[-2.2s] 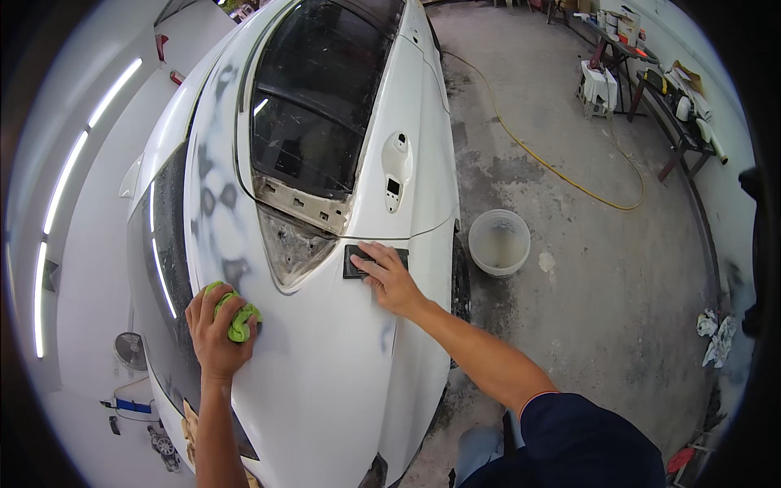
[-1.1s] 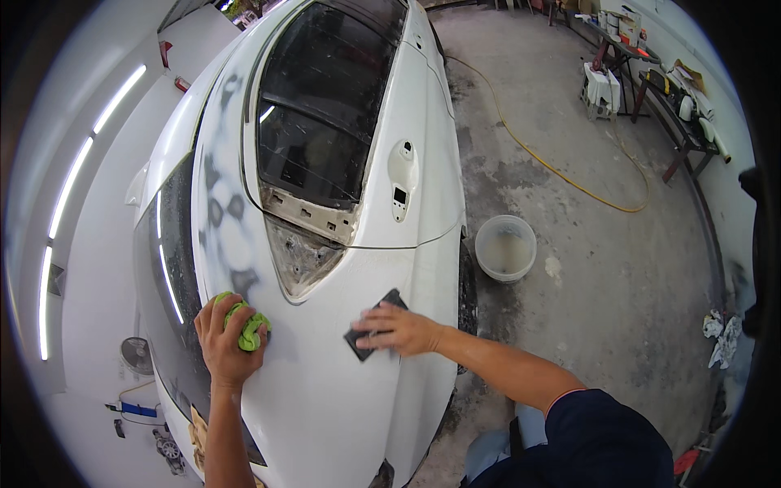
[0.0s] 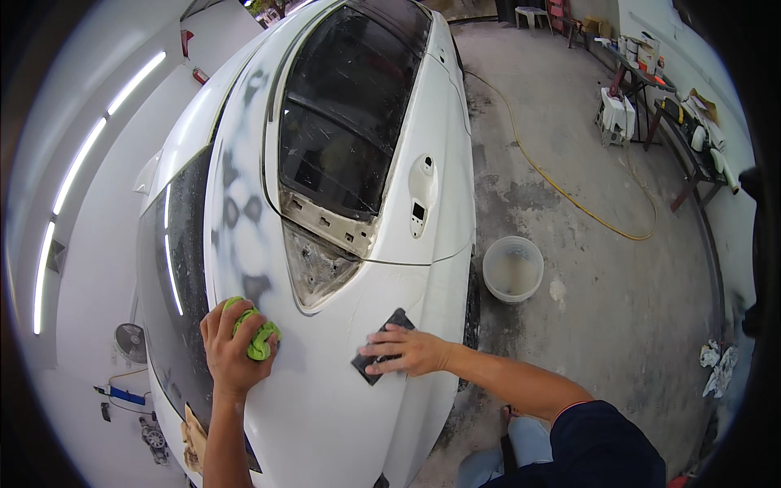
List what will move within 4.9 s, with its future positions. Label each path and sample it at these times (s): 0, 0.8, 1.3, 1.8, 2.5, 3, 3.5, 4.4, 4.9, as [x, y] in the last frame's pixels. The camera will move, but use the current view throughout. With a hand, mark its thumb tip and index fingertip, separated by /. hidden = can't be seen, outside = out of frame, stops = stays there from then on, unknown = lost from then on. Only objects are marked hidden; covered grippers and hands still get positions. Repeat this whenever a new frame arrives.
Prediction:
black sanding block: [383, 346] [386, 358] [396, 282] [397, 362] [398, 278] [394, 344] [389, 305] [389, 352] [395, 294]
green cloth: [254, 329] [257, 326] [259, 325] [262, 323] [264, 323] [263, 323] [264, 321] [264, 323] [294, 320]
left hand: [268, 338]/[261, 324] [273, 333]/[264, 321] [277, 330]/[266, 320] [283, 331]/[270, 322] [283, 330]/[272, 321] [283, 329]/[271, 319] [282, 327]/[271, 317] [281, 329]/[271, 319] [283, 321]/[282, 321]
right hand: [390, 363]/[361, 374] [391, 354]/[366, 353] [391, 315]/[383, 293] [391, 319]/[379, 303] [396, 323]/[382, 306] [389, 343]/[368, 335] [390, 342]/[373, 330] [389, 357]/[368, 360] [396, 325]/[390, 304]

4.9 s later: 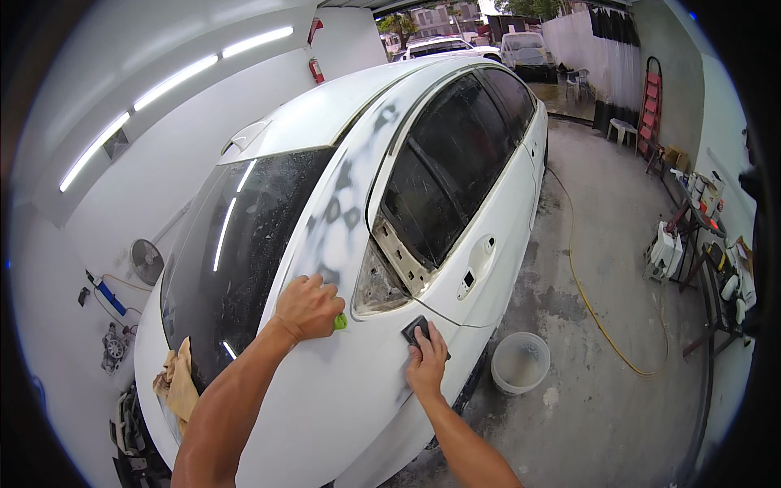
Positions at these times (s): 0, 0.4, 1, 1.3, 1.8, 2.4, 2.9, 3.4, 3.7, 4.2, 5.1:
black sanding block: [422, 337] [401, 354] [424, 333] [421, 336] [401, 364] [397, 377] [412, 349] [386, 387] [379, 398] [422, 337] [380, 390]
green cloth: [336, 318] [308, 317] [302, 309] [303, 310] [304, 311] [306, 310] [311, 308] [313, 308] [312, 309] [306, 310] [304, 312]
left hand: [326, 315]/[325, 314] [320, 319]/[320, 312] [314, 317]/[311, 305] [315, 316]/[312, 304] [316, 316]/[312, 305] [318, 315]/[314, 304] [320, 317]/[316, 306] [323, 319]/[317, 306] [323, 321]/[317, 305] [317, 319]/[312, 305] [313, 317]/[309, 306]
right hand: [411, 362]/[416, 343] [391, 369]/[390, 352] [411, 359]/[414, 342] [405, 364]/[409, 345] [392, 374]/[392, 356] [384, 377]/[395, 357] [394, 362]/[411, 342] [386, 390]/[376, 372] [384, 394]/[375, 372] [409, 358]/[407, 336] [381, 397]/[361, 386]

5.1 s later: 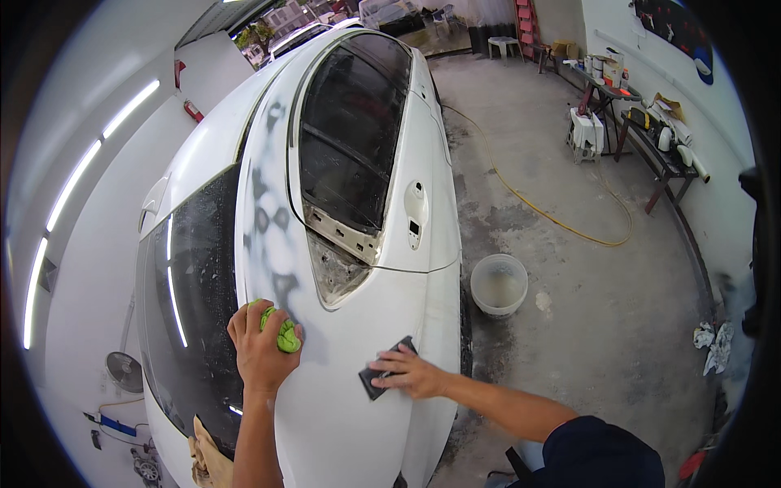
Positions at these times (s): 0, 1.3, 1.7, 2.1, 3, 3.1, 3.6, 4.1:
black sanding block: [388, 367] [392, 312] [400, 336] [426, 314] [414, 305] [396, 335] [412, 308] [398, 319]
green cloth: [281, 329] [286, 329] [295, 316] [296, 309] [296, 315] [296, 316] [290, 320] [288, 323]
left hand: [291, 330]/[282, 321] [302, 331]/[290, 320] [310, 330]/[298, 311] [311, 328]/[300, 306] [309, 333]/[300, 315] [309, 332]/[299, 316] [304, 332]/[295, 317] [297, 328]/[291, 319]
right hand: [393, 373]/[369, 373] [400, 335]/[393, 317] [394, 326]/[410, 309] [407, 299]/[422, 292] [403, 302]/[416, 296] [393, 315]/[409, 301] [402, 309]/[416, 296] [385, 322]/[399, 302]

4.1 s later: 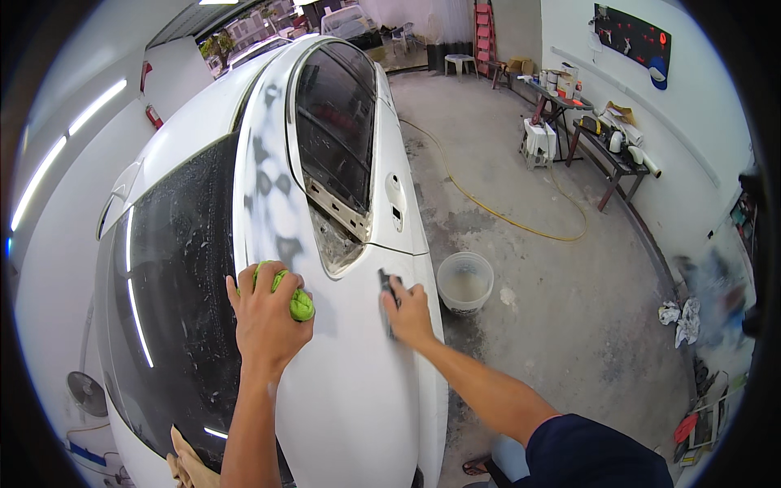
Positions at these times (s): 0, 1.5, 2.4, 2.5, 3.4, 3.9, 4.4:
black sanding block: [389, 299] [394, 334] [396, 309] [398, 324] [394, 339] [382, 336] [375, 332]
green cloth: [290, 294] [300, 288] [301, 278] [302, 277] [287, 296] [275, 307] [273, 309]
left hand: [299, 299]/[294, 288] [311, 306]/[305, 285] [317, 304]/[311, 278] [317, 303]/[313, 277] [301, 304]/[297, 294] [290, 309]/[285, 299] [283, 307]/[281, 297]
right hand: [378, 302]/[388, 283] [380, 312]/[392, 291] [403, 315]/[388, 297] [405, 322]/[386, 309] [393, 348]/[378, 343] [386, 333]/[370, 322] [385, 330]/[361, 325]

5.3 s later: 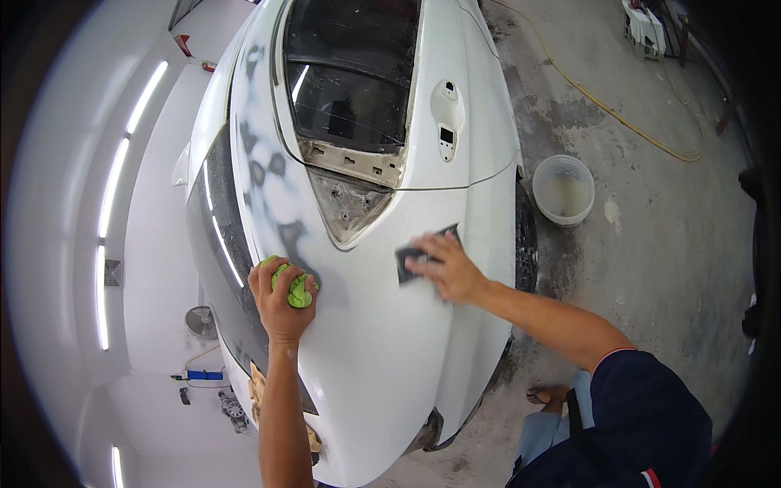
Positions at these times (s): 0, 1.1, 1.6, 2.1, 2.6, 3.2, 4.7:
black sanding block: [427, 255] [432, 226] [433, 218] [426, 258] [438, 250] hidden [718, 296]
green cloth: [292, 284] [290, 288] [290, 287] [296, 288] [313, 273] [313, 263] [462, 219]
left hand: [306, 279]/[299, 274] [300, 280]/[293, 276] [302, 281]/[295, 277] [315, 286]/[306, 281] [321, 281]/[314, 270] [327, 283]/[320, 268] [478, 228]/[473, 206]
right hand: [436, 265]/[417, 256] [431, 272]/[412, 270] [423, 288]/[406, 277] [420, 262]/[424, 238] [428, 246]/[441, 223] [452, 246]/[443, 223] [712, 306]/[718, 294]

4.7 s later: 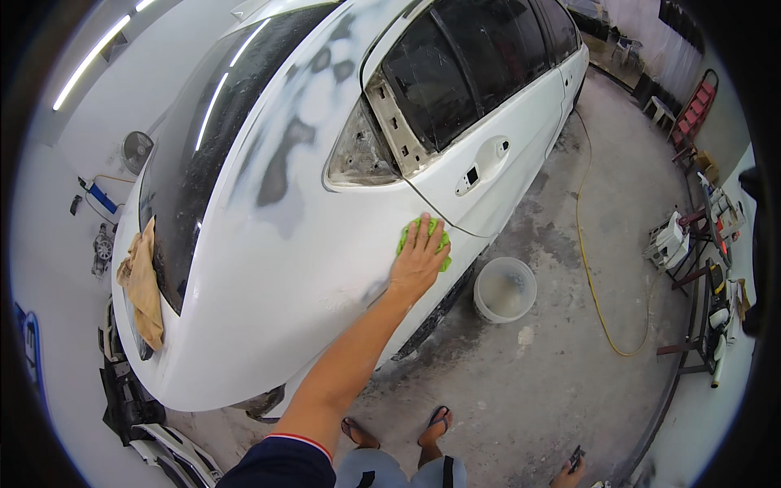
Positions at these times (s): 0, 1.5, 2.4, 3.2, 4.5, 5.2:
black sanding block: [576, 459] [511, 432] [433, 413] [390, 256] [421, 231] [385, 244]
green cloth: [425, 245] [440, 379] [400, 404] [226, 258] [235, 269] [226, 273]
left hand: [431, 263]/[443, 244] [451, 374]/[437, 374] [431, 420]/[436, 379] [240, 290]/[242, 257] [242, 284]/[232, 278] [232, 277]/[230, 265]
right hand: [566, 462]/[577, 457] [507, 432]/[526, 421] [470, 399]/[431, 405] [388, 245]/[421, 233] [394, 239]/[418, 235] [350, 266]/[360, 243]

